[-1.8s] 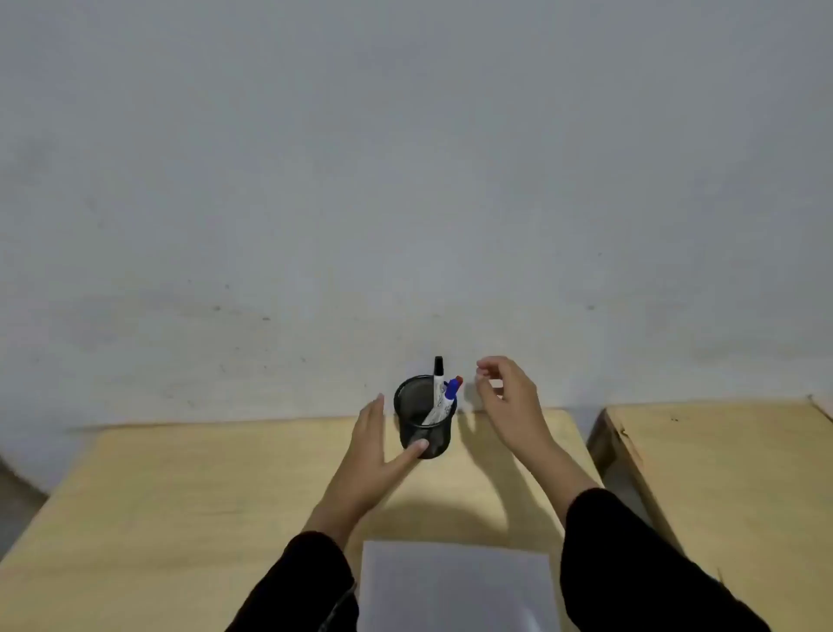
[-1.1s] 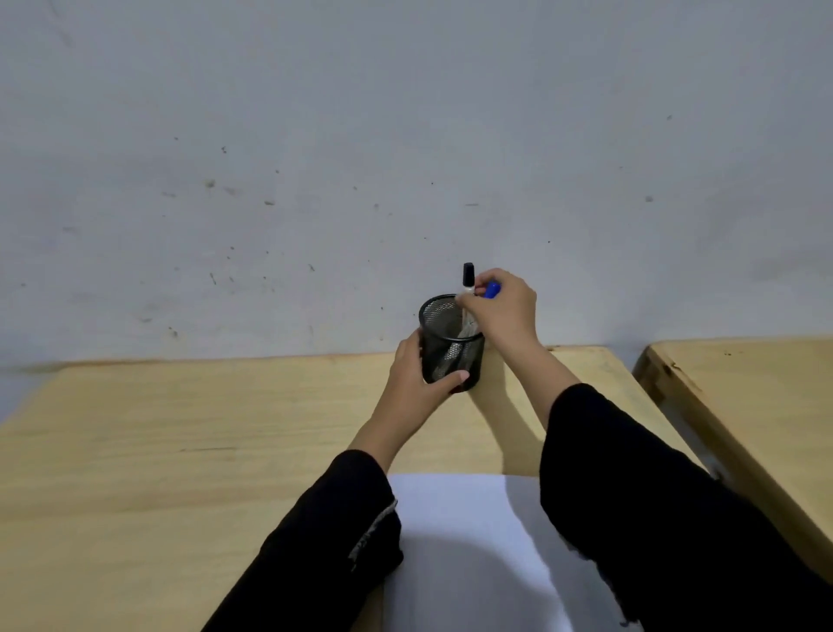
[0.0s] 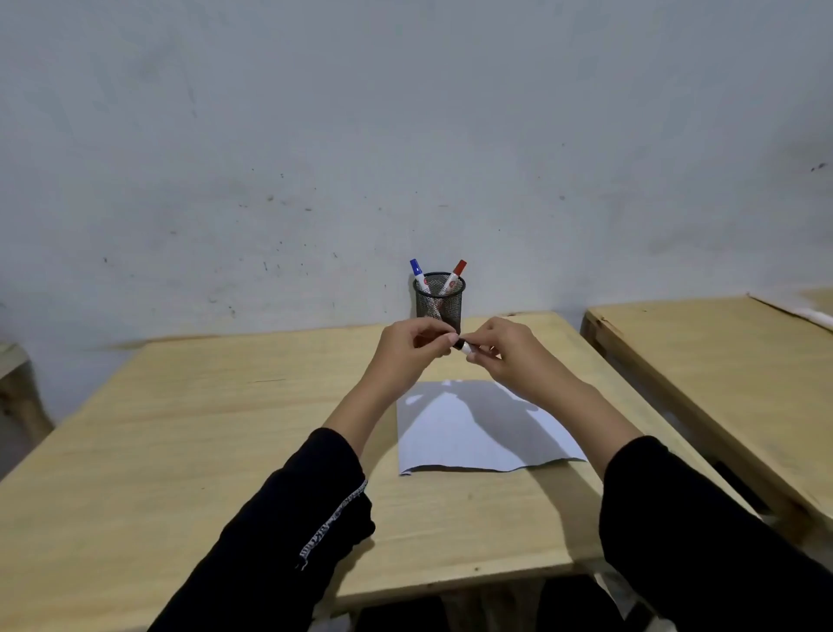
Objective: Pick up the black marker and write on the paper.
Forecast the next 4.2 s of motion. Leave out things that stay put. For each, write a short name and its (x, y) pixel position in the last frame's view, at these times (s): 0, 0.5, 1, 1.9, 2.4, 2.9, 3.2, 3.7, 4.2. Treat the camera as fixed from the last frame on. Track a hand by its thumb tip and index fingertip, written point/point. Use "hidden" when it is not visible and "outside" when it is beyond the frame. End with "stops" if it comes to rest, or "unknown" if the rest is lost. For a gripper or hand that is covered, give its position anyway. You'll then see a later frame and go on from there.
black marker: (470, 351) (460, 333) (453, 335) (481, 330) (470, 339) (441, 348) (434, 349) (430, 350) (450, 348)
black marker cap: (458, 343) (411, 335) (404, 346) (362, 375) stops
left hand: (453, 338)/(460, 334) (404, 337)/(408, 331) (394, 340)/(402, 346) (368, 375)/(360, 370) (416, 430)/(409, 395) (429, 427)/(414, 393) stops
right hand: (469, 351)/(458, 347) (470, 334)/(472, 326) (427, 335)/(426, 332) (456, 332)/(454, 330) (446, 336)/(445, 337) (412, 362)/(422, 358) (407, 362)/(415, 360) (407, 366)/(411, 363) (421, 352)/(422, 354)

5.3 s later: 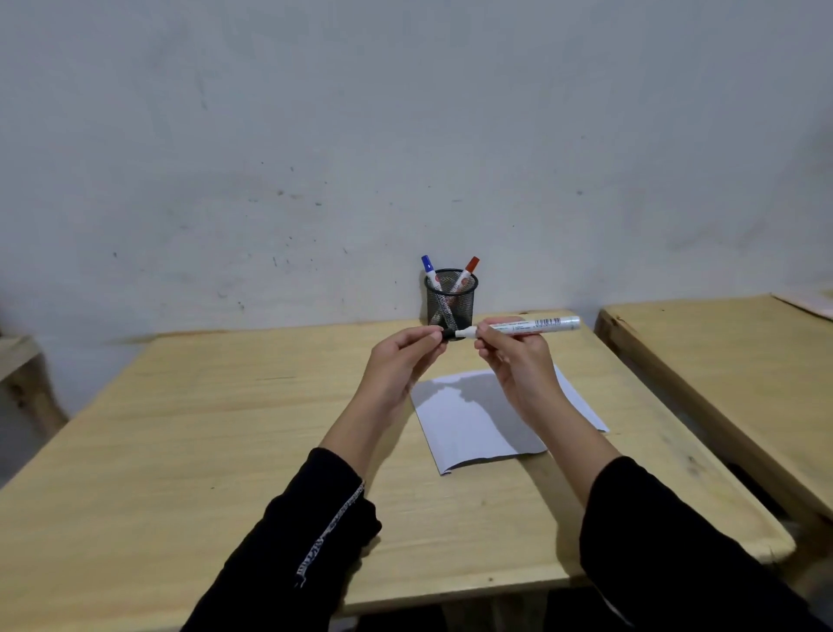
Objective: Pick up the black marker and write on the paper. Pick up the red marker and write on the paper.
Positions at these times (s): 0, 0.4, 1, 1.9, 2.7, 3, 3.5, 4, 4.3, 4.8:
black marker: (517, 327) (519, 331) (513, 324) (488, 277) (470, 286) stops
red marker: (457, 285) (457, 285) (457, 285) (457, 285) (457, 285) (457, 285) (457, 265) (470, 244) (471, 310) (463, 305)
black marker cap: (446, 335) (449, 336) (454, 330) (494, 236) (483, 259) stops
red marker cap: (472, 263) (472, 263) (472, 263) (472, 263) (472, 263) (472, 263) (466, 236) (474, 211) (461, 279) (432, 286)
left hand: (438, 339)/(443, 331) (442, 337)/(447, 332) (444, 332)/(451, 325) (437, 297)/(433, 291) (468, 311)/(444, 290) (467, 312)/(444, 292) (467, 312)/(445, 294) (436, 270)/(432, 266) (456, 263)/(458, 261) (424, 280)/(430, 276)
right hand: (478, 326)/(482, 323) (479, 331)/(488, 328) (476, 327)/(481, 319) (472, 282)/(479, 263) (466, 270)/(473, 267) (455, 278)/(466, 274) (456, 248)/(464, 242) (465, 237)/(473, 222) (459, 296)/(459, 284) (462, 320)/(456, 310)

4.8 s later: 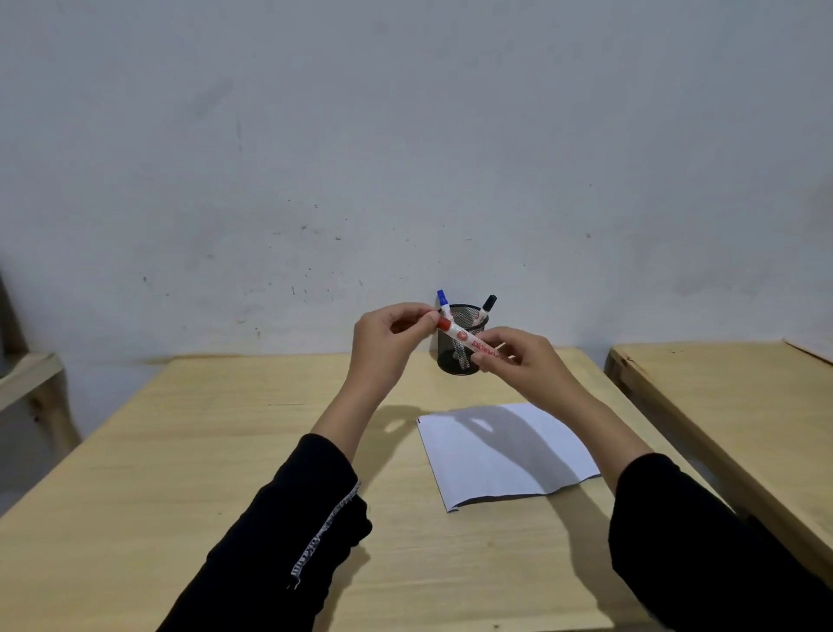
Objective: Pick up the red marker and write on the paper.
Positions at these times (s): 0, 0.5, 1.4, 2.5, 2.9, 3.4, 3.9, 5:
red marker: (474, 343) (498, 347) (489, 366) (477, 376) (456, 382) (452, 385) (470, 385) (526, 376)
red marker cap: (444, 323) (445, 343) hidden (388, 410) (388, 410) (388, 410) (388, 410) (451, 377)
left hand: (437, 317)/(443, 313) (431, 339)/(440, 340) (385, 404)/(385, 411) (435, 442)/(429, 436) (436, 445)/(423, 442) (436, 445)/(425, 440) (436, 446)/(428, 433) (443, 375)/(446, 372)
right hand: (472, 357)/(467, 346) (466, 346)/(469, 338) (453, 373)/(453, 362) (443, 386)/(445, 382) (430, 399)/(438, 398) (429, 402)/(437, 402) (439, 396)/(441, 397) (484, 374)/(495, 370)

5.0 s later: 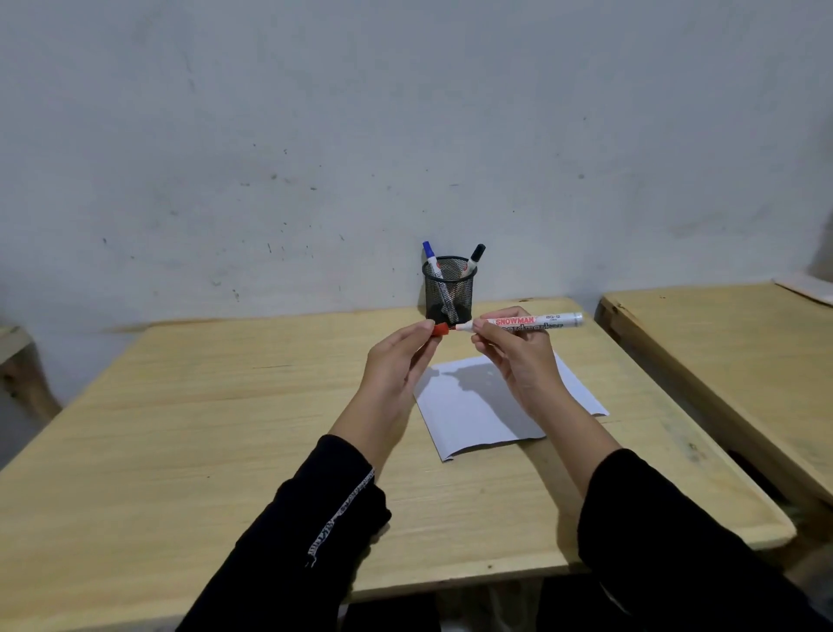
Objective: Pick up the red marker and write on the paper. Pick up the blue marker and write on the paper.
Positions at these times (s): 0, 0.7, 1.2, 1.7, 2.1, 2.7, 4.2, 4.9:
red marker: (518, 323) (510, 328) (476, 303) (492, 280) (502, 241) (467, 275) (459, 269) (459, 269)
blue marker: (440, 281) (440, 281) (440, 281) (440, 281) (440, 281) (440, 281) (482, 234) (474, 278)
red marker cap: (440, 330) (453, 331) (444, 277) (500, 233) (534, 213) (476, 242) (466, 235) (466, 235)
blue marker cap: (428, 249) (428, 249) (428, 249) (428, 249) (428, 249) (428, 249) (496, 200) (450, 250)
left hand: (431, 328)/(434, 325) (447, 326)/(450, 324) (442, 264)/(444, 260) (455, 241)/(452, 243) (459, 304)/(442, 286) (468, 299)/(443, 277) (441, 263)/(434, 257) (455, 245)/(455, 242)
right hand: (474, 324)/(485, 320) (467, 328)/(477, 324) (494, 325)/(490, 310) (485, 289)/(491, 274) (486, 240)/(493, 235) (465, 259)/(468, 251) (478, 234)/(488, 225) (477, 293)/(474, 286)

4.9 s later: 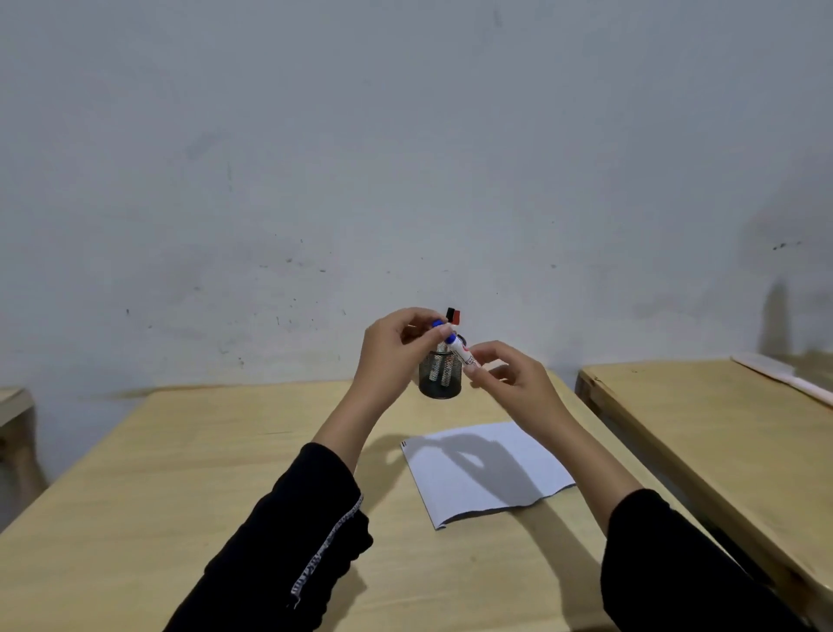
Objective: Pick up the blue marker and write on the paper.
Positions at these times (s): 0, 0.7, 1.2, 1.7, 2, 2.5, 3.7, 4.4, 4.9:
blue marker: (463, 354) (494, 366) (496, 368) (498, 378) (457, 420) (442, 402) (468, 390) (521, 368) (515, 367)
blue marker cap: (444, 331) (444, 357) (378, 410) (385, 420) (383, 425) (383, 425) (383, 425) (451, 375) (470, 378)
left hand: (447, 327)/(448, 324) (436, 352)/(443, 355) (379, 410)/(378, 416) (389, 419)/(379, 412) (407, 470)/(394, 461) (422, 459)/(405, 460) (408, 436)/(396, 418) (440, 377)/(445, 374) (458, 377)/(465, 376)
right hand: (466, 367)/(463, 361) (461, 358)/(466, 353) (464, 368)/(468, 363) (465, 378)/(469, 373) (428, 421)/(431, 420) (420, 416)/(425, 415) (441, 393)/(444, 395) (484, 366)/(490, 366) (479, 365)/(485, 368)

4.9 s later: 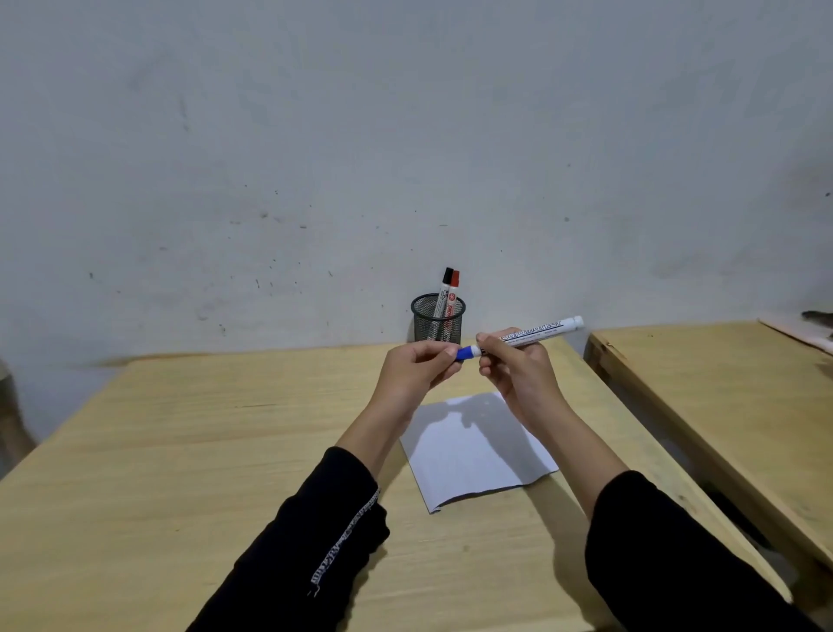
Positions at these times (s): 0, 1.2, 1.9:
blue marker: (517, 339) (493, 267) (459, 304)
blue marker cap: (463, 353) (513, 233) (467, 272)
left hand: (452, 350)/(460, 348) (431, 317)/(405, 304) (455, 340)/(432, 310)
right hand: (476, 336)/(482, 340) (473, 280)/(481, 267) (454, 297)/(454, 292)

